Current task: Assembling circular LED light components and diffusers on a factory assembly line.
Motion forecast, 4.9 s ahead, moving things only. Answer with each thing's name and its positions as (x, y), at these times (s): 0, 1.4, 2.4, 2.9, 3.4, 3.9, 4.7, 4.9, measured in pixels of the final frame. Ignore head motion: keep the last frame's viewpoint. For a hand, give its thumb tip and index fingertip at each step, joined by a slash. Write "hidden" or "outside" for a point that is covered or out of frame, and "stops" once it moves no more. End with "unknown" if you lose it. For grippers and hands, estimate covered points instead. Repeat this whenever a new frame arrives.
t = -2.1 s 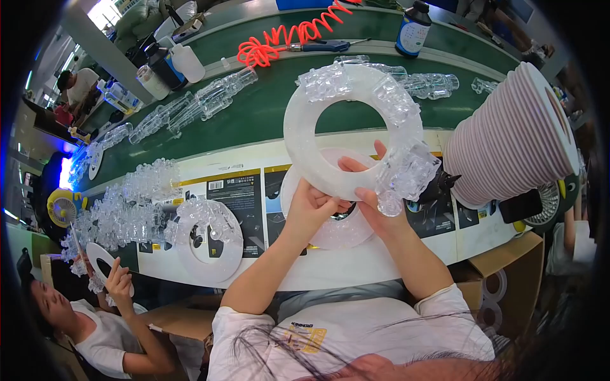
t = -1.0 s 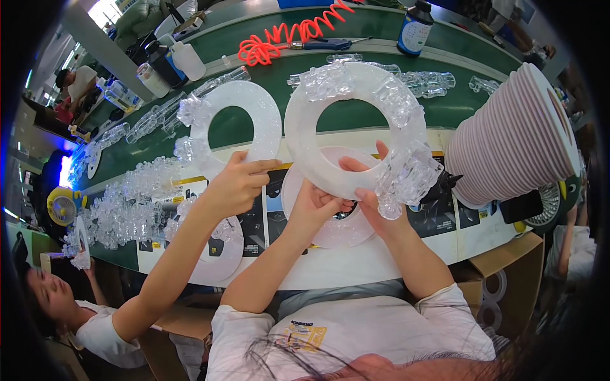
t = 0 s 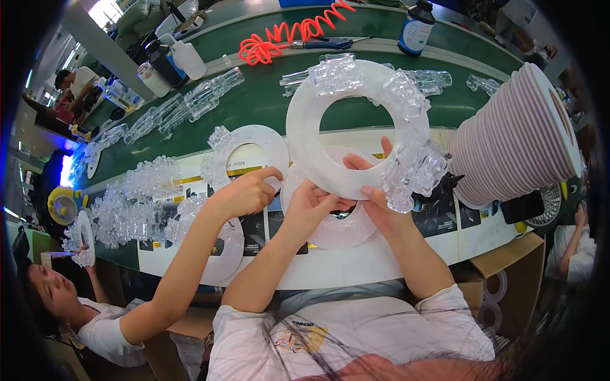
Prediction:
left hand: (335, 197)/(337, 177) (325, 190)/(340, 183) (327, 188)/(339, 182) (329, 188)/(339, 183) (320, 182)/(334, 181) (325, 187)/(338, 182) (329, 189)/(336, 177) (330, 190)/(337, 177)

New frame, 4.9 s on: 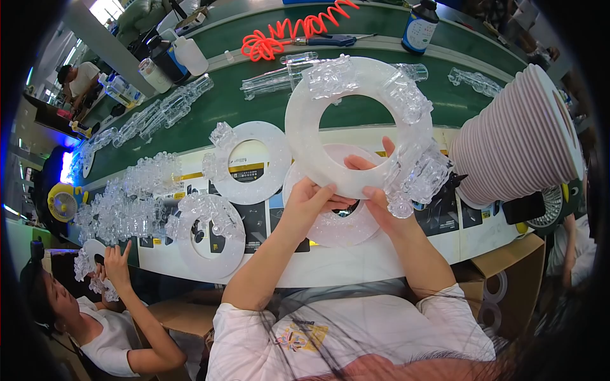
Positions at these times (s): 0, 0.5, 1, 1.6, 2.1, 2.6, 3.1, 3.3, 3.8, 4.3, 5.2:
white ring with clear plastic pieces: (358, 128) (359, 128) (360, 128) (358, 129) (355, 130) (354, 131) (350, 133) (349, 135) (344, 143) (351, 140) (355, 132)
left hand: (332, 188)/(339, 174) (330, 188)/(340, 176) (334, 186)/(341, 176) (312, 179)/(318, 158) (306, 170)/(316, 158) (299, 172)/(313, 162) (288, 165)/(304, 156) (285, 166)/(300, 156) (281, 165)/(297, 158) (275, 163)/(281, 158) (282, 155)/(274, 132)

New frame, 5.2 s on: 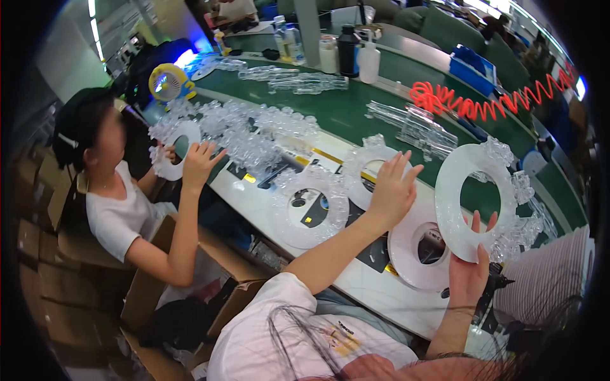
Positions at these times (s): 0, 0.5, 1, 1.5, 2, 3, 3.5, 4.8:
white ring with clear plastic pieces: (479, 202) (324, 190) (274, 210) (267, 217) (210, 160) stops
black glue bottle with nozzle: (494, 283) (494, 283) (494, 283) (494, 283) (494, 283) (483, 278) (493, 275) (413, 138)
left hand: (411, 186)/(419, 167) (417, 187)/(420, 182) (418, 181)/(417, 176) (420, 185)/(421, 180) (419, 186)/(421, 181) (415, 187)/(420, 182) (344, 178)/(348, 162) (424, 254)/(431, 251)
right hand: (480, 246)/(492, 216) (344, 233)/(350, 188) (289, 241)/(292, 204) (279, 238)/(280, 213) (272, 253)/(265, 228) (471, 282)/(491, 282) (480, 276)/(491, 275) (407, 134)/(420, 134)

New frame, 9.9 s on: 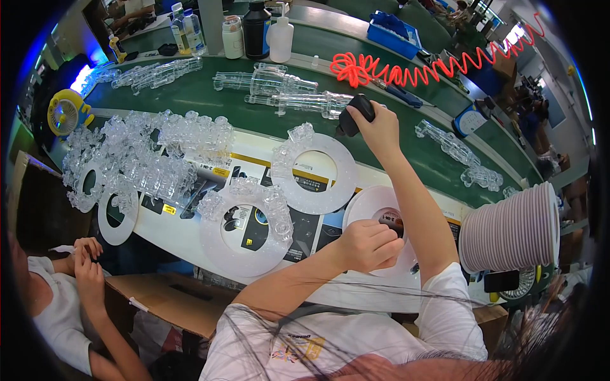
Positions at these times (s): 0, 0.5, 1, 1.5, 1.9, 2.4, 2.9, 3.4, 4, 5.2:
black glue bottle with nozzle: (356, 115) (355, 116) (355, 118) (371, 118) (373, 129) (373, 130) (376, 129) (366, 136) (365, 137) (389, 142)
right hand: (349, 109)/(360, 110) (349, 110)/(360, 110) (349, 111)/(359, 110) (366, 112)/(377, 115) (368, 124)/(379, 126) (368, 124)/(378, 126) (372, 122)/(382, 126) (361, 131)/(370, 131) (360, 131)/(368, 130) (391, 131)/(398, 132)

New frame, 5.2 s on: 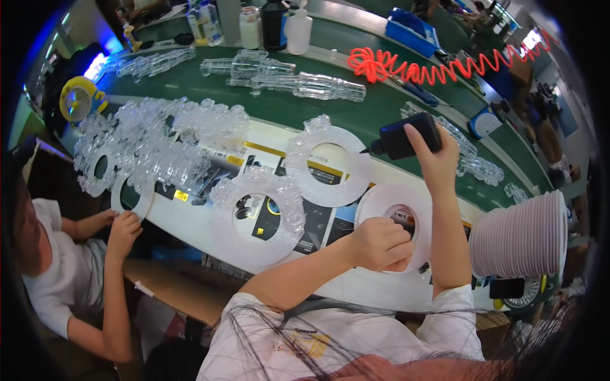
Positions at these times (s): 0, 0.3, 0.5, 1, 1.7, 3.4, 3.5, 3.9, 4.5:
black glue bottle with nozzle: (406, 138) (396, 191) (410, 190) (440, 186) (451, 238) (425, 243) (425, 243) (436, 252) (423, 258)
left hand: (404, 248)/(407, 246) (411, 297)/(409, 286) (397, 330)/(398, 316) (374, 310)/(378, 305) (323, 269)/(323, 269) (319, 251)/(316, 259) stops
right hand: (408, 127)/(415, 129) (402, 184)/(411, 173) (431, 175)/(424, 170) (457, 181)/(442, 197) (458, 236)/(461, 226) (421, 243)/(427, 236) (422, 243)/(428, 236) (432, 252)/(440, 245) (418, 259)/(426, 251)

